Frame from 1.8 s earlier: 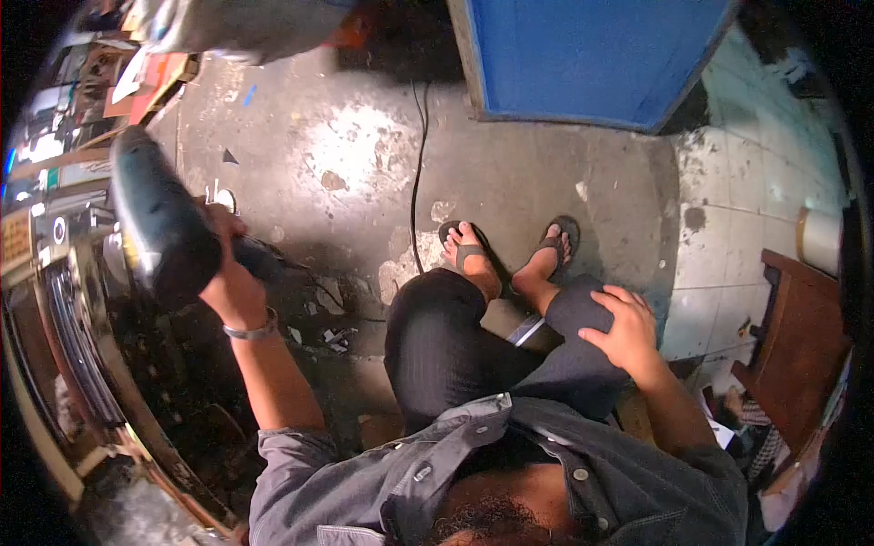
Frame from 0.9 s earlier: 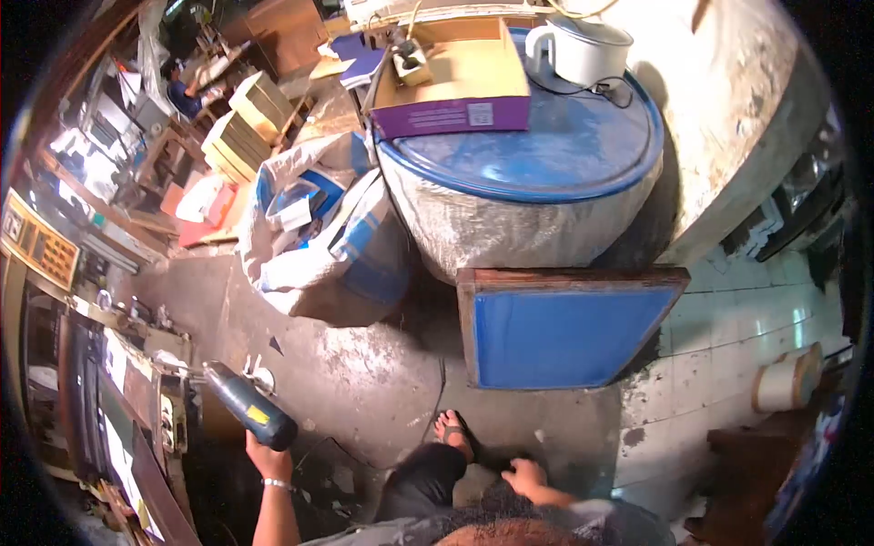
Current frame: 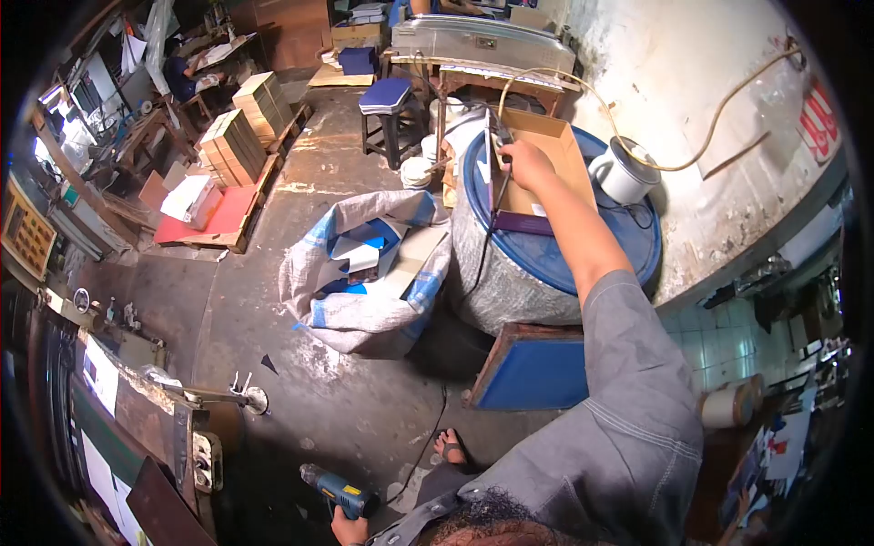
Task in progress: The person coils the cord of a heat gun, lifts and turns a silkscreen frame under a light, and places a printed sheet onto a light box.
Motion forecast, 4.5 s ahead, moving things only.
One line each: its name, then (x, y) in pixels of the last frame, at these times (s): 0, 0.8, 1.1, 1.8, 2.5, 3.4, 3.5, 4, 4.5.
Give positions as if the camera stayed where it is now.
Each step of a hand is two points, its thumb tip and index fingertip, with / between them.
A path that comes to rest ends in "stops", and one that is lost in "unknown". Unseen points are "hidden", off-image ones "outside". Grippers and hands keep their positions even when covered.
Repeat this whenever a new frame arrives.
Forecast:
blue heat gun with black cord: (341, 493) (351, 471) (347, 467) (356, 466) (355, 469) (351, 475) (352, 475) (335, 475) (239, 488)
left hand: (361, 515)/(345, 501) (363, 485)/(352, 476) (357, 483)/(346, 480) (367, 488)/(356, 485) (367, 488)/(357, 482) (363, 494)/(352, 486) (364, 494)/(352, 487) (357, 488)/(344, 487) (274, 495)/(249, 486)
right hand: (509, 164)/(502, 154) (516, 158)/(509, 159) (516, 154)/(503, 153) (511, 155)/(509, 148) (511, 157)/(510, 153) (511, 155)/(514, 151) (511, 150)/(513, 145) (513, 176)/(519, 155) (445, 287)/(442, 239)

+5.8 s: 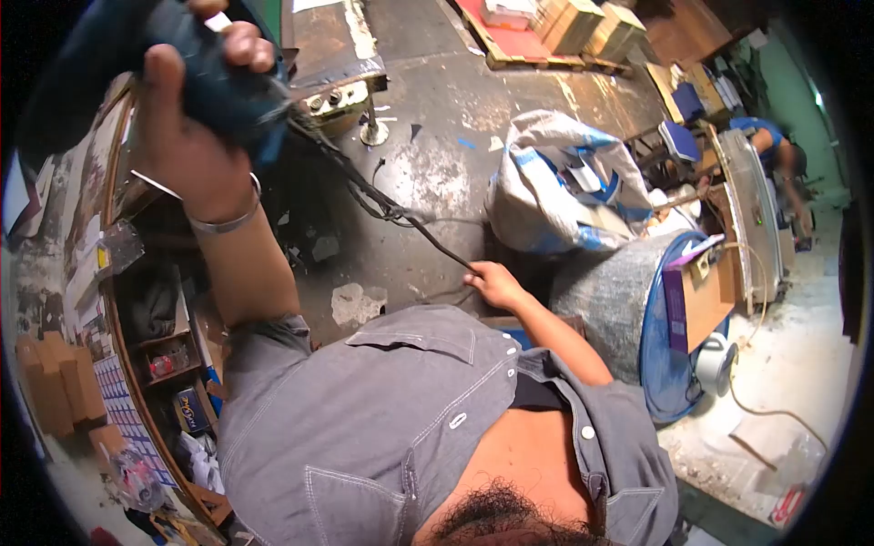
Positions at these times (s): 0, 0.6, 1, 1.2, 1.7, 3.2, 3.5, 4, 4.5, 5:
blue heat gun with black cord: (143, 55) (361, 84) (433, 179) (431, 187) (305, 143) (356, 202) (358, 247) (324, 243) (362, 184) (372, 228)
left hand: (133, 86)/(202, 2) (367, 169)/(313, 99) (397, 258)/(398, 177) (401, 258)/(394, 184) (340, 192)/(331, 173) (313, 189)/(343, 202) (344, 163)/(358, 159) (274, 147)/(301, 156) (295, 109)/(307, 96) (371, 121)/(389, 87)
right hand: (465, 278)/(469, 280) (542, 150)/(536, 130) (524, 116)/(539, 82) (501, 160)/(519, 122) (510, 241)/(502, 224) (344, 88)/(354, 69) (312, 135)/(309, 109) (527, 98)/(501, 74) (406, 108)/(399, 96) (413, 74)/(419, 71)

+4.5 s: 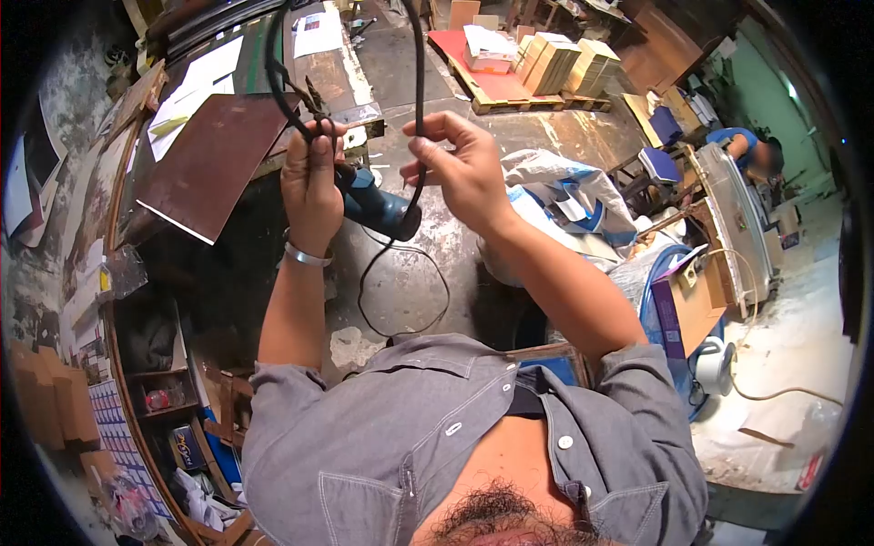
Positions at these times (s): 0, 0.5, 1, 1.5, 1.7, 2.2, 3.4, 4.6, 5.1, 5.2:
blue heat gun with black cord: (378, 207) (387, 245) (381, 243) (392, 250) (388, 251) (385, 256) (340, 236) (331, 236) (364, 237) (363, 243)
left hand: (322, 139)/(333, 129) (387, 152)/(401, 124) (346, 134)/(377, 119) (313, 106)/(351, 96) (311, 123)/(339, 121) (399, 175)/(404, 156) (353, 136)/(360, 142) (327, 127)/(331, 140) (408, 173)/(388, 159) (374, 148)/(365, 156)
right hand: (416, 142)/(409, 133) (422, 113)/(426, 111) (441, 197)/(448, 180) (438, 264)/(444, 273) (464, 263)/(470, 252) (464, 134)/(478, 116) (478, 211)/(481, 205) (461, 203)/(466, 196) (463, 125)/(470, 113) (511, 124)/(530, 114)

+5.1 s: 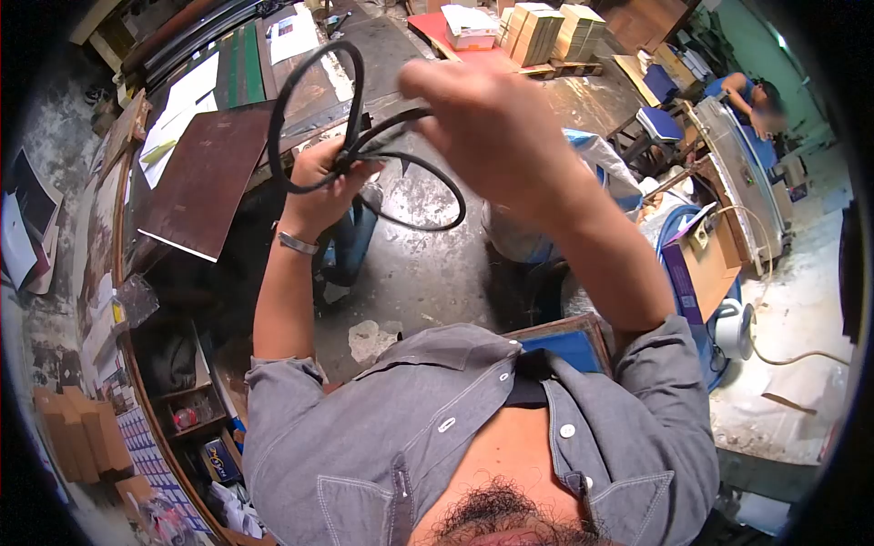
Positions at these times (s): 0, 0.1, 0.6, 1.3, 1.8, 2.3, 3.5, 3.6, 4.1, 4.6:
blue heat gun with black cord: (350, 239) (351, 245) (304, 245) (356, 254) (296, 232) (327, 268) (314, 136) (317, 113) (301, 57) (290, 60)
left hand: (384, 168)/(364, 157) (348, 148)/(341, 156) (269, 142)/(263, 160) (375, 158)/(369, 160) (275, 144)/(281, 161) (337, 194)/(320, 193) (326, 5)/(325, 2) outside outside (273, 2)/(277, 7)
right hand: (424, 113)/(429, 99) (481, 101)/(500, 88) (517, 165)/(517, 158) (478, 112)/(484, 97) (604, 120)/(597, 115) (365, 223)/(347, 217) (407, 47)/(409, 15) (417, 50)/(414, 24) (332, 38)/(329, 41) (318, 25)/(316, 33)

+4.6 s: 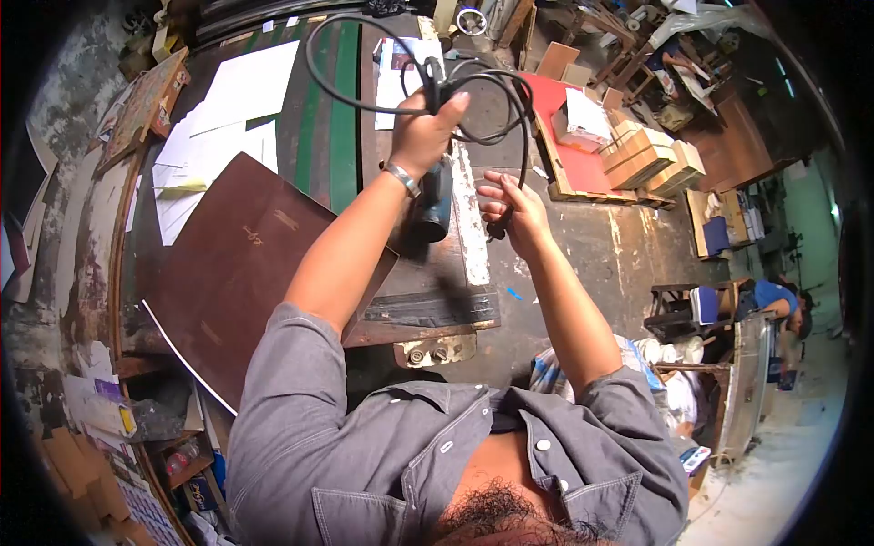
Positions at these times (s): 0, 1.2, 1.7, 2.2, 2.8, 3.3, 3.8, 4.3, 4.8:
blue heat gun with black cord: (433, 202) (410, 208) (416, 211) (411, 200) stops
left hand: (466, 99)/(461, 106) (320, 143)/(326, 150) (313, 143)/(299, 171) (284, 163)/(273, 181) outside unknown
right hand: (506, 177)/(489, 177) (338, 120)/(353, 95) (322, 141)/(338, 124) (362, 134)/(362, 123) (448, 275)/(446, 261) (508, 298)/(509, 285) (517, 293)/(517, 283) (459, 295)/(457, 283) (405, 304)/(399, 293)

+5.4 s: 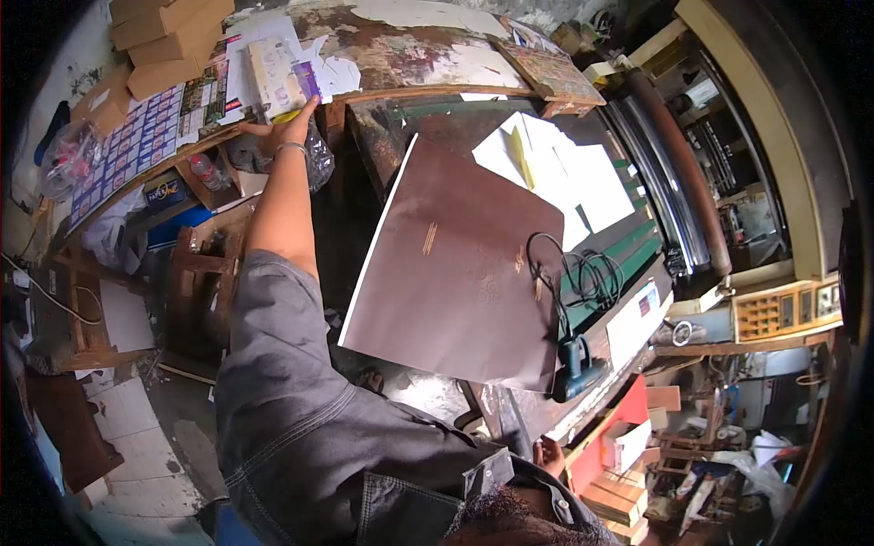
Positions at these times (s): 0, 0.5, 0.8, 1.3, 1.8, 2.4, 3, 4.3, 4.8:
white package in clear plastic bag: (276, 79) (273, 78) (277, 80) (267, 117) (382, 130) (588, 313) (652, 360) (643, 307) (644, 310)
left hand: (320, 101)/(243, 134) (275, 100)/(286, 110) (281, 109)/(292, 113) (266, 141)/(274, 143) (377, 190)/(379, 190) (550, 347)/(550, 339) (619, 381)/(614, 377) (479, 281)/(461, 262) (497, 300)/(492, 277)
right hand: (538, 443)/(543, 437) (527, 471)/(531, 469) (550, 456)/(554, 452) (553, 428)/(560, 423) (542, 413)/(548, 404) (592, 352)/(588, 336) (633, 382)/(632, 377) (635, 316)/(637, 314) (653, 338)/(651, 344)

